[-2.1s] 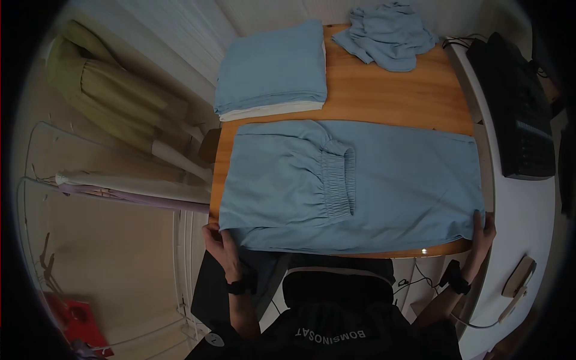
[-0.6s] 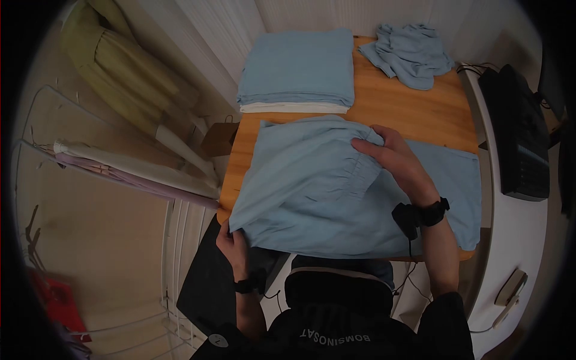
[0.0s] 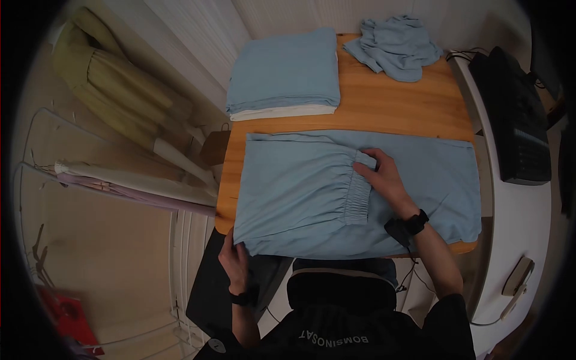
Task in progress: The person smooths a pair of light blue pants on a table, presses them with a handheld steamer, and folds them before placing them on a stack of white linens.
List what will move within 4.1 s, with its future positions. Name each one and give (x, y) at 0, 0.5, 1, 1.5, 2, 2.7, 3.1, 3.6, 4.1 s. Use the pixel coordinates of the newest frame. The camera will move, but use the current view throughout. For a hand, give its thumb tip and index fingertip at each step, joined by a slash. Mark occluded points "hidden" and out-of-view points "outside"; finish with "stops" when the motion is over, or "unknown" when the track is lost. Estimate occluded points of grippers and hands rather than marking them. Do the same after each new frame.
light blue pants: (347, 193) (358, 192) (390, 190) (373, 184) (361, 184) (310, 183) (290, 185) (295, 186) (301, 187)
left hand: (238, 243)/(234, 230) (284, 170)/(274, 146) (355, 222)/(352, 184) (357, 215)/(350, 174) (335, 207)/(335, 165) (285, 201)/(287, 182) (240, 213)/(230, 202) (240, 222)/(225, 213) (248, 225)/(237, 225)
right hand: (355, 168)/(363, 151) (338, 234)/(340, 199) (450, 224)/(467, 209) (466, 225)/(473, 225) (469, 207)/(469, 205) (354, 158)/(360, 137) (269, 249)/(261, 226) (361, 246)/(364, 231) (371, 230)/(382, 230)

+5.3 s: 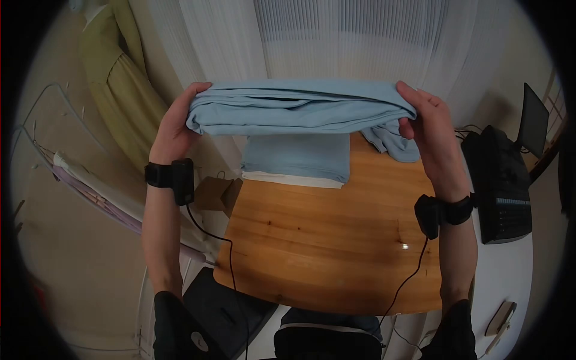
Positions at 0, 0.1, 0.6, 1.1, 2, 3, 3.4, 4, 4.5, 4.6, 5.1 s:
light blue pants: (301, 106) (296, 96) (302, 133) (310, 134) stops
light blue pants: (392, 142) (392, 142) (392, 142) (392, 142) (408, 207) (423, 270) (399, 254) (356, 273) (304, 295) (310, 298) (369, 331)
left hand: (204, 86)/(215, 90) (218, 87)/(224, 95) (242, 144)/(240, 153) (260, 166)/(255, 162) (377, 271)/(379, 257) (390, 231)/(384, 228) (245, 192)/(241, 175) (190, 248)/(188, 235) (92, 270)/(93, 255) (89, 273)/(90, 258) (120, 282)/(110, 259)
right hand: (399, 88)/(400, 112) (376, 95)/(375, 114) (349, 169)/(349, 178) (366, 212)/(369, 209) (417, 262)/(413, 249) (411, 311)/(424, 293) (480, 270)/(481, 265) (420, 277)/(438, 247) (382, 286)/(374, 277) (403, 276)/(401, 267) (488, 307)/(501, 294)

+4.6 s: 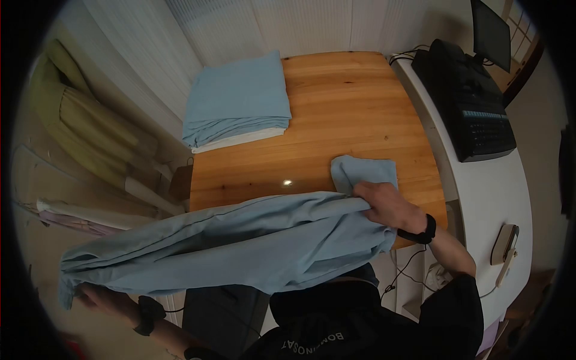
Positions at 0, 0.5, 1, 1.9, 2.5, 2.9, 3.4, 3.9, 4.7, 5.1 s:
light blue pants: (243, 247) (281, 272) (304, 175) (323, 194) (347, 230) (313, 177) (323, 188) (323, 189) (330, 182) (331, 177)
left hand: (77, 277)/(77, 266) (98, 275)/(90, 260) (187, 176)/(192, 176) (200, 173)/(189, 167) (110, 227)/(112, 216) (177, 162)/(172, 159) (202, 176)/(188, 165) (245, 184)/(236, 161) (269, 185)/(249, 157) (267, 181)/(245, 154)
right hand: (367, 210)/(360, 200) (480, 235)/(492, 217) (401, 139)/(400, 134) (449, 141)/(449, 146) (515, 202)/(511, 188) (409, 111)/(405, 100) (408, 133)/(419, 118) (403, 128)/(419, 121) (385, 98)/(382, 93) (385, 174)/(395, 149)

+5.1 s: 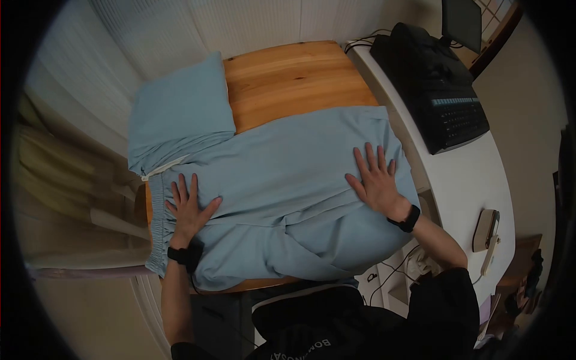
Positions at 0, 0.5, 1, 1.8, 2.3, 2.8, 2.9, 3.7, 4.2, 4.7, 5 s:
light blue pants: (288, 193) (288, 197) (286, 198) (279, 207) (280, 208) (304, 200) (307, 199) (280, 202) (293, 196) (287, 200) (274, 198)
right hand: (349, 180)/(358, 151) (357, 124)/(366, 112) (374, 160)/(377, 139) (428, 252)/(423, 257) (416, 187)/(422, 174) (424, 206)/(425, 203) (417, 204)/(422, 196) (420, 142)/(421, 132) (349, 270)/(331, 272) (315, 273)/(293, 271) (327, 272)/(307, 273)

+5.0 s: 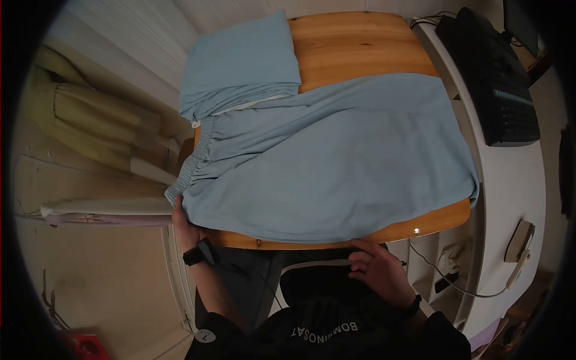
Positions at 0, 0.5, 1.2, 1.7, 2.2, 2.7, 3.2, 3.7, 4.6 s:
light blue pants: (328, 160) (320, 156) (359, 164) (343, 163) (321, 164) (321, 159) (320, 170) (325, 162) (337, 162)
left hand: (176, 195)/(187, 190) (177, 195)/(186, 196) (178, 196)/(189, 193) (185, 203)/(173, 198) (249, 186)/(224, 156) (257, 156)/(223, 138) (249, 160)/(226, 134) (262, 157)/(233, 131) (287, 127)/(263, 106)
right hand: (374, 243)/(353, 240) (420, 198)/(414, 184) (480, 226)/(482, 216) (477, 243)/(486, 235) (423, 222)/(438, 166) (439, 160)/(436, 104) (398, 165)/(391, 113) (371, 192)/(368, 130) (367, 157)/(381, 108)

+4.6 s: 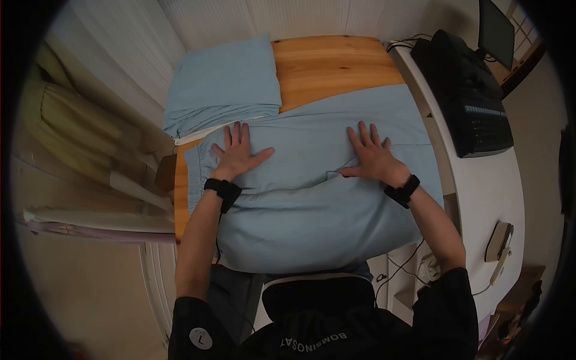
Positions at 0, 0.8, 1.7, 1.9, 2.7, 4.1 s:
light blue pants: (315, 180) (317, 178) (301, 184) (298, 183) (297, 186) (320, 177)
cream handheld steamer: (500, 245) hidden (388, 158) (216, 193) (343, 154) (344, 219)
left hand: (268, 147)/(245, 126) (223, 218)/(202, 195) (196, 227)/(189, 217) (199, 225)/(191, 213) (203, 222)/(196, 210) (174, 217)/(174, 214)
right hand: (343, 175)/(357, 128) (496, 205)/(508, 195) (384, 202)/(382, 201) (235, 222)/(241, 223) (341, 187)/(341, 187) (355, 261)/(352, 249)

